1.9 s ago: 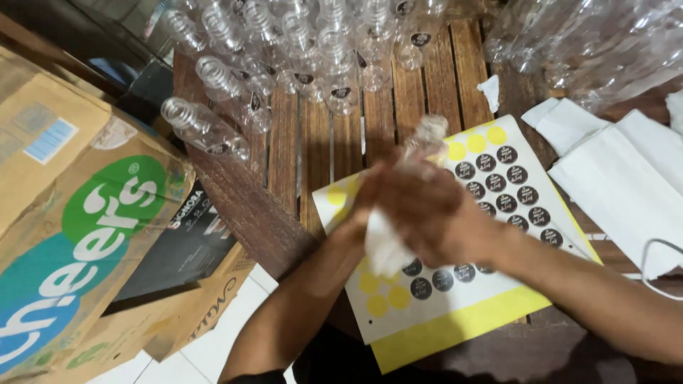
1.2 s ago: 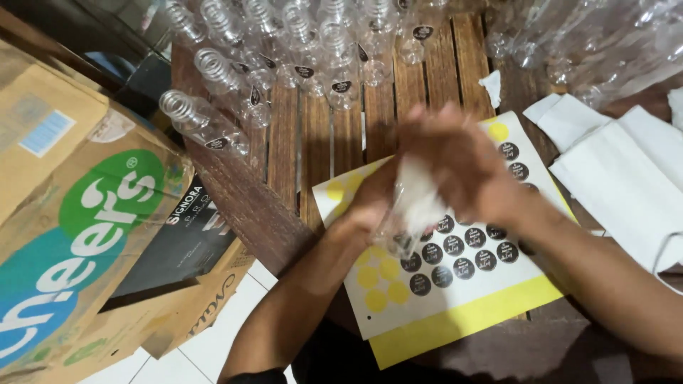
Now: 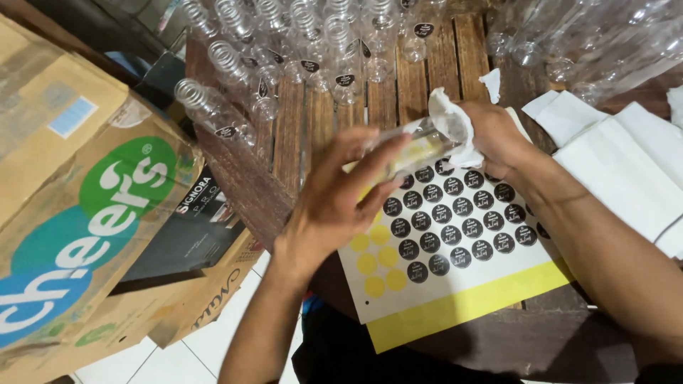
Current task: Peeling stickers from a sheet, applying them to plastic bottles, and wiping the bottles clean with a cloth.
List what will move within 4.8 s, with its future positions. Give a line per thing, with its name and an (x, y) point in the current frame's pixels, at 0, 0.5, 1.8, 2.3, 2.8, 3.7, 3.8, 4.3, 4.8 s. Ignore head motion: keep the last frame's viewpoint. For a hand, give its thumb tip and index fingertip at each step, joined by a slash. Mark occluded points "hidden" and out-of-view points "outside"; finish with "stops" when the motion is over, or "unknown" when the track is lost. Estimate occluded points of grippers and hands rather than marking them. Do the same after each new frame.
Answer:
clear plastic bottle: (411, 146) (409, 127) (414, 184) (408, 179) (405, 163) (406, 143) (410, 147) (410, 149) (408, 139)
white wiping cloth: (454, 128) (488, 102) (416, 150) (410, 135) (396, 133) (398, 179) (394, 176) (399, 170) (393, 181)
left hand: (398, 175)/(386, 153) (395, 85)/(412, 84) (421, 116)/(446, 124) (414, 119)/(430, 130) (394, 105)/(415, 95) (388, 134)/(420, 94) (392, 112)/(425, 89) (387, 109)/(429, 93) (381, 139)/(413, 109)
right hand: (455, 113)/(441, 122) (483, 107)/(477, 97) (419, 132)/(409, 90) (424, 119)/(426, 60) (386, 140)/(383, 135) (382, 192)/(372, 200) (380, 217)/(356, 210) (392, 210)/(377, 222) (391, 194)/(385, 164)

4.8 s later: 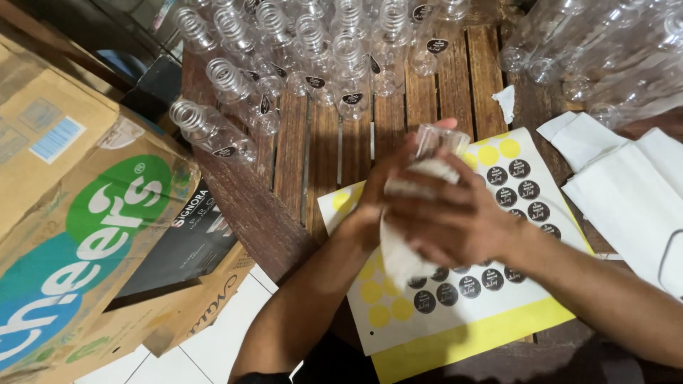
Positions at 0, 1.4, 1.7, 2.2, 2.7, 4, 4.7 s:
clear plastic bottle: (427, 176) (417, 190) (417, 186) (428, 198) (434, 188) (497, 126) (499, 129)
white wiping cloth: (411, 224) (436, 162) (433, 154) (436, 193) (435, 167) (522, 100) (574, 78)
left hand: (397, 172)/(434, 145) (410, 154)/(424, 115) (404, 146)/(417, 121) (415, 157)/(442, 127) (399, 157)/(408, 124) (480, 181)/(439, 170) (452, 165)/(448, 196)
right hand: (408, 236)/(403, 205) (472, 128)/(466, 121) (487, 115)/(486, 96) (426, 178)/(410, 149) (418, 173)/(438, 120) (559, 77)/(498, 80) (576, 54)/(584, 31)

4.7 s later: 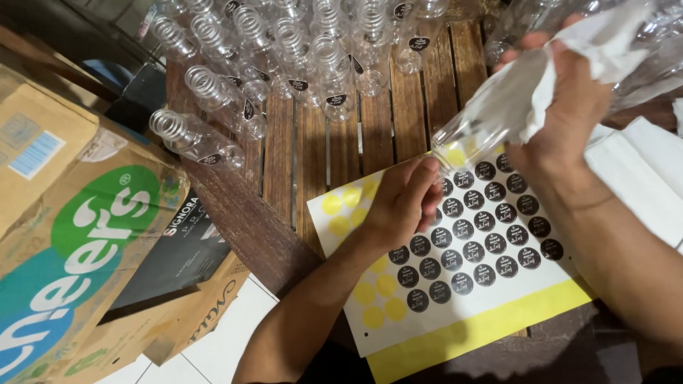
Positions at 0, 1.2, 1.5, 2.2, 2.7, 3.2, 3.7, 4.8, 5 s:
clear plastic bottle: (478, 126) (423, 162) (413, 155) (422, 175) (412, 174) (410, 180) (414, 175) (430, 172) (424, 165)
white wiping cloth: (550, 73) (444, 183) (421, 180) (449, 200) (457, 208) (448, 215) (442, 215) (483, 198) (519, 146)
left hand: (432, 164)/(431, 194) (378, 144)/(389, 166) (364, 137)/(390, 148) (385, 149)/(381, 172) (370, 142)/(368, 170) (390, 147)/(372, 176) (396, 145)/(377, 172) (398, 158)/(401, 166) (410, 149)/(410, 175)
right hand: (550, 49)/(557, 25) (434, 150)/(392, 132) (418, 169)/(403, 156) (418, 180)/(388, 171) (438, 205)/(404, 184) (424, 228)/(404, 199) (414, 211)/(414, 174) (458, 211)/(443, 195) (440, 167)/(430, 162)

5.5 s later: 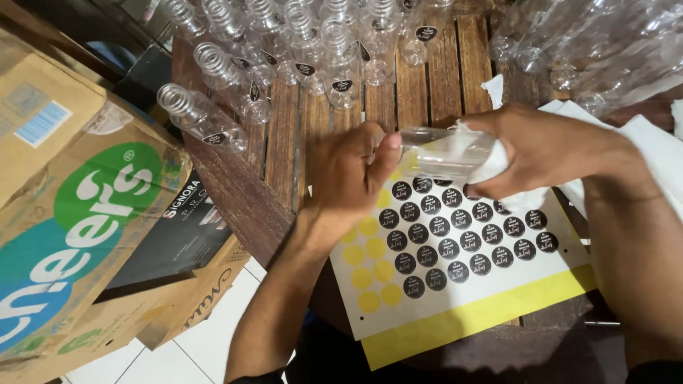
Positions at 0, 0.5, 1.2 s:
clear plastic bottle: (438, 154) (426, 147) (422, 123)
white wiping cloth: (496, 171) (485, 165) (464, 106)
left hand: (386, 144)/(377, 167) (373, 138)/(370, 151) (410, 155)/(377, 144)
right hand: (481, 200)/(458, 165) (471, 191)/(447, 163) (450, 119)/(466, 118)

